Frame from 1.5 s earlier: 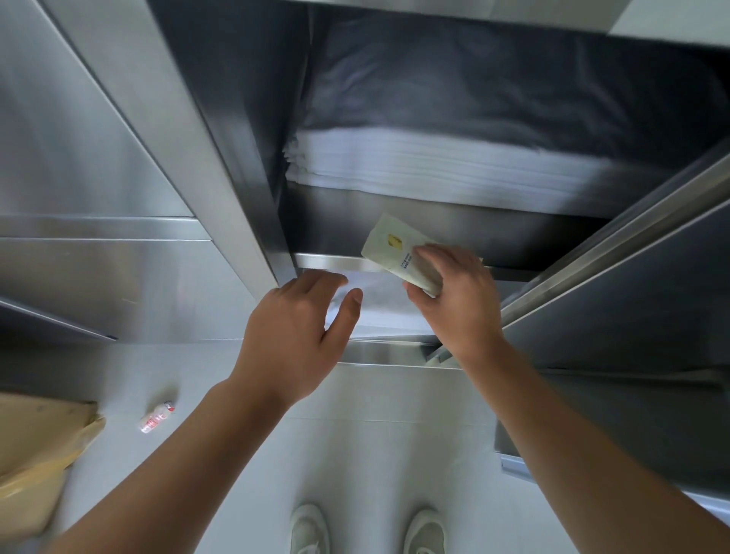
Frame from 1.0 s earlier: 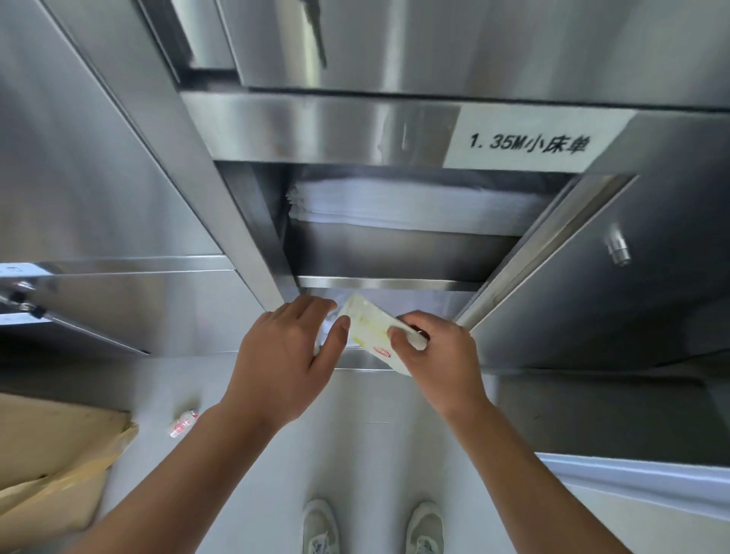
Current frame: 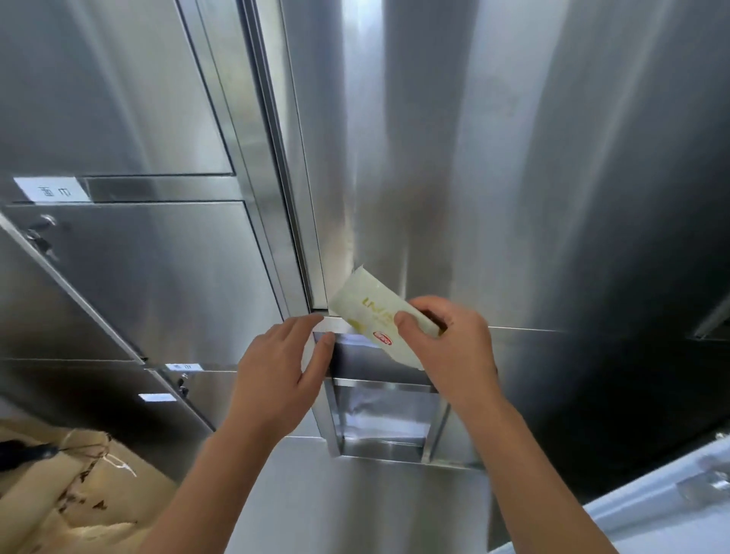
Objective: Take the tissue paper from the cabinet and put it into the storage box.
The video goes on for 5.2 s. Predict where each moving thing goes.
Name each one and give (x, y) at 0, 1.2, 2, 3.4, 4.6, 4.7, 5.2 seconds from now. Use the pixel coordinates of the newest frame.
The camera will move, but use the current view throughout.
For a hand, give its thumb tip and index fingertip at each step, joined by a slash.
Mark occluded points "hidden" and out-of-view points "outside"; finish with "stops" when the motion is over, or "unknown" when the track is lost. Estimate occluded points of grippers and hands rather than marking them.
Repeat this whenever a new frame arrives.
pale green tissue pack: (386, 319) outside hidden hidden outside outside outside
left hand: (325, 335)/(326, 319) outside/(671, 522) unknown
right hand: (404, 316)/(398, 314) outside unknown

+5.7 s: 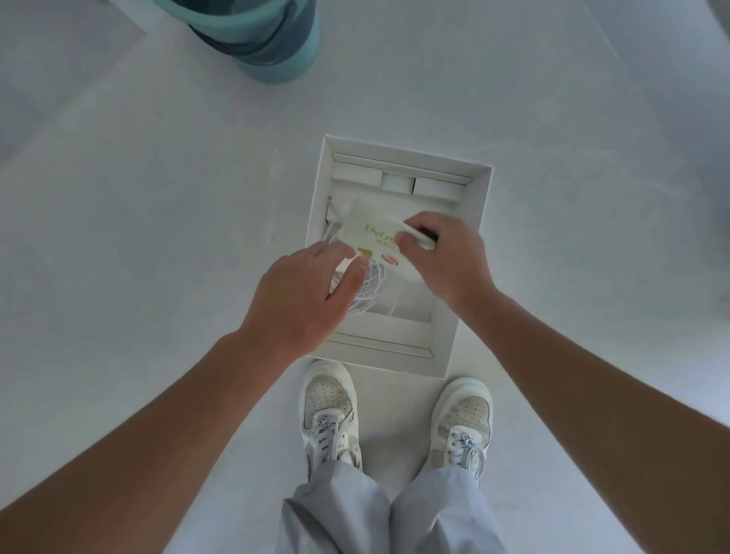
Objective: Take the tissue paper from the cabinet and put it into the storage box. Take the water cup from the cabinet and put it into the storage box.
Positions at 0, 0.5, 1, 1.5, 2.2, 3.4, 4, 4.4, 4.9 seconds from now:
pale green tissue pack: (388, 241) (405, 273) (392, 280) (393, 274) (406, 288) (441, 339) (441, 339) hidden hidden
left hand: (360, 259)/(358, 259) (361, 298)/(361, 293) (354, 306)/(354, 305) (344, 293)/(347, 295) (331, 301)/(336, 303) (371, 258)/(331, 245) unknown
right hand: (402, 234)/(397, 236) (419, 272)/(418, 267) (400, 286)/(406, 272) (380, 289)/(395, 240) (383, 299)/(399, 264) (541, 239)/(545, 145) unknown

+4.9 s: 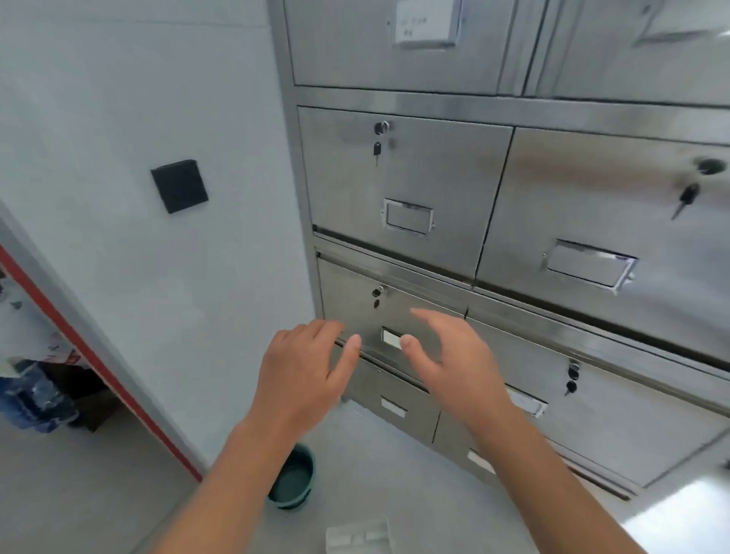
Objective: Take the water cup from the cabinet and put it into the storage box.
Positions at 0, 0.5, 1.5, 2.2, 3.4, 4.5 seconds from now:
left hand: (353, 337)/(344, 338) (572, 460)/(560, 439) unknown
right hand: (405, 335)/(410, 308) (665, 551)/(701, 518) unknown

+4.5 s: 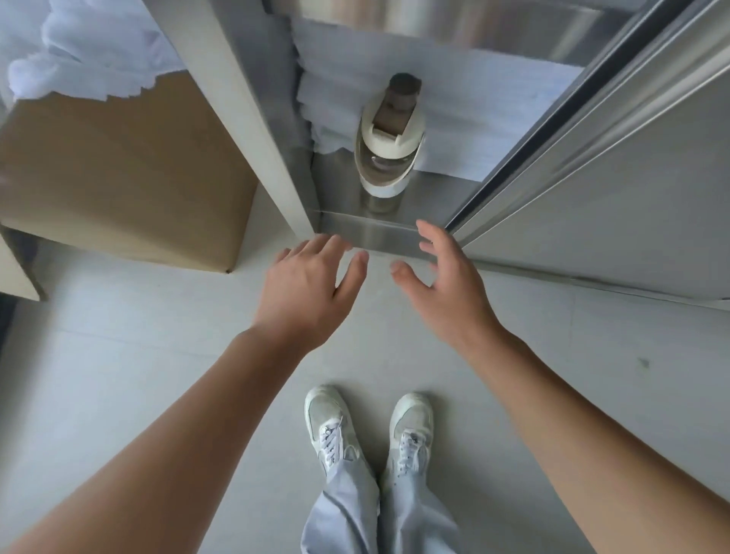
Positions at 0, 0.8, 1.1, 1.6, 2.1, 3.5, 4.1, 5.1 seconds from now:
translucent brown water bottle with cream lid: (387, 160) (387, 160) (388, 156) (385, 199) (412, 247) hidden hidden hidden
left hand: (359, 256)/(347, 258) (354, 260)/(348, 253) (340, 249)/(337, 244) (327, 253)/(324, 248) (318, 279)/(313, 270) unknown
right hand: (393, 262)/(417, 221) (371, 199)/(418, 176) (361, 186)/(401, 161) (358, 222)/(393, 202) (378, 286)/(418, 247) unknown

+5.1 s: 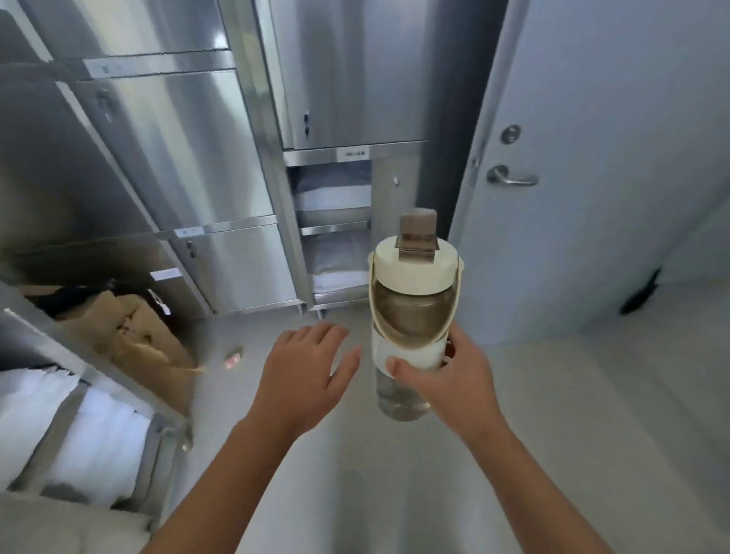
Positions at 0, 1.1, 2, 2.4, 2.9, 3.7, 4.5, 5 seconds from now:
translucent brown water bottle with cream lid: (412, 320) outside outside outside outside outside outside outside
left hand: (353, 346)/(347, 340) outside/(705, 432) outside outside outside outside outside outside
right hand: (385, 366)/(412, 327) outside outside outside outside outside outside outside

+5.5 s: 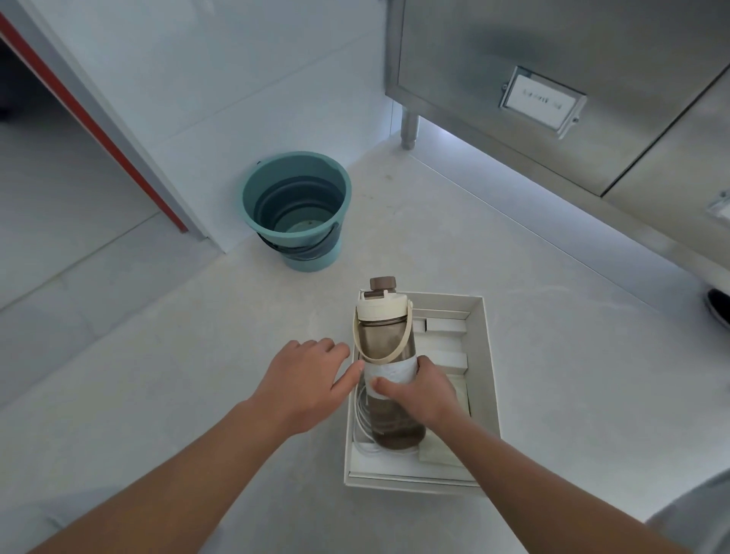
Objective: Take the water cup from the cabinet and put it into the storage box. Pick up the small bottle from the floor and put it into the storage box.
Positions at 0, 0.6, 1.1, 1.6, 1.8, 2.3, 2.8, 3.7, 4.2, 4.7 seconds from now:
translucent brown water bottle with cream lid: (389, 363) (394, 363) (393, 354) (395, 357) (409, 350) (409, 350) (409, 350) (409, 350) hidden hidden
left hand: (359, 360)/(347, 357) (361, 356)/(346, 356) (355, 351)/(344, 346) (360, 345)/(348, 343) (364, 333)/(352, 330) (435, 139)/(387, 169) unknown
right hand: (370, 380)/(401, 366) (373, 381)/(401, 360) (371, 372)/(396, 357) (384, 360)/(404, 344) (399, 340)/(418, 325) (519, 175)/(516, 153) unknown

